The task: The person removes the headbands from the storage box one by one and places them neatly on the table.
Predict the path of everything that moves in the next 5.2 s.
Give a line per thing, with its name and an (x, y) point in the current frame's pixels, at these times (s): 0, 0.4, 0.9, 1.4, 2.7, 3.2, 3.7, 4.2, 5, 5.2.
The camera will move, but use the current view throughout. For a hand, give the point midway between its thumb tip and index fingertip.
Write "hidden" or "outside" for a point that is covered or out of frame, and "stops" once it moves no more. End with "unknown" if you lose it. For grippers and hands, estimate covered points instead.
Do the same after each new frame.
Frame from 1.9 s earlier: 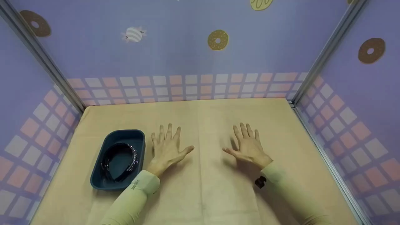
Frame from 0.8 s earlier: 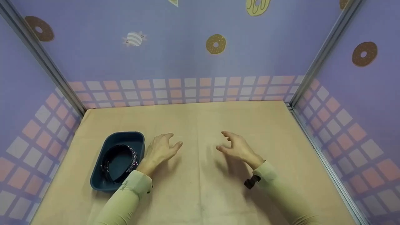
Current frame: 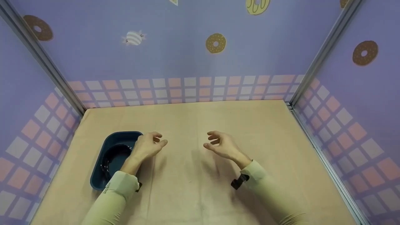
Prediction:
dark blue storage box: (116, 160) (116, 160) (116, 160) (116, 160) (116, 160) (116, 160) (118, 161) (119, 161) (124, 161) (126, 161)
left hand: (163, 135) (154, 136) (141, 136) (127, 140) (94, 156) (100, 159) (99, 160) (97, 161) (103, 161) (105, 162)
right hand: (203, 137) (191, 139) (174, 146) (158, 153) (138, 162) (136, 163) (138, 163) (138, 163) (143, 163) (144, 162)

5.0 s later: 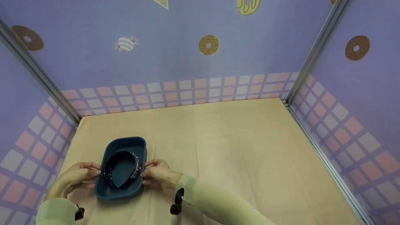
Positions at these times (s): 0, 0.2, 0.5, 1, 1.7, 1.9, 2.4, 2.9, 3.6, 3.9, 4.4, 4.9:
dark blue storage box: (121, 168) (123, 168) (126, 168) (133, 166) (142, 164) (145, 164) (152, 163) (159, 163) (170, 161) (175, 161) (179, 161) (179, 161)
left hand: (100, 170) (102, 170) (104, 169) (113, 168) (122, 166) (124, 166) (131, 165) (138, 164) (150, 161) (154, 160) (159, 160) (159, 159)
right hand: (141, 169) (143, 168) (145, 168) (152, 166) (161, 164) (164, 164) (171, 163) (178, 163) (189, 161) (193, 160) (197, 161) (199, 153)

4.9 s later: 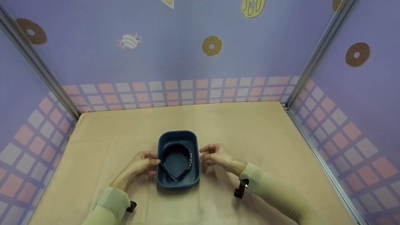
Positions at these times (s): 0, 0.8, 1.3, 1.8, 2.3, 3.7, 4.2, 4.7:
black toothed headband: hidden hidden hidden hidden hidden (176, 158) (177, 156) (182, 152)
right hand: (198, 153) (182, 138) (177, 138) (174, 140) (174, 141) (174, 141) (176, 138) (182, 132)

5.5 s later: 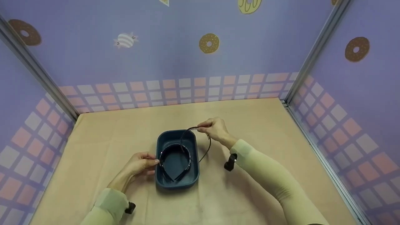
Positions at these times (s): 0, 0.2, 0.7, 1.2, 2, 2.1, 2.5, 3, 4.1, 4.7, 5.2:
black toothed headband: (196, 144) (199, 143) (206, 140) (209, 139) (214, 141) stops
right hand: (195, 126) (199, 125) (205, 123) (209, 123) (215, 126) stops

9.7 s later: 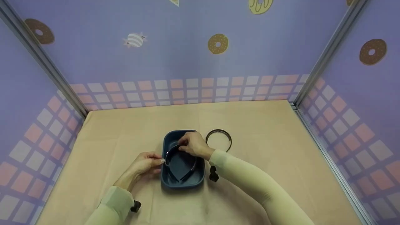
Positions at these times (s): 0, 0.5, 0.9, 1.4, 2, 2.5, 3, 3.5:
thin dark beaded headband: (181, 161) (181, 160) (181, 160) (181, 160) (186, 157) (197, 152) (208, 148) (222, 145)
right hand: (176, 143) (176, 142) (177, 141) (177, 141) (182, 138) (193, 133) (204, 129) (217, 128)

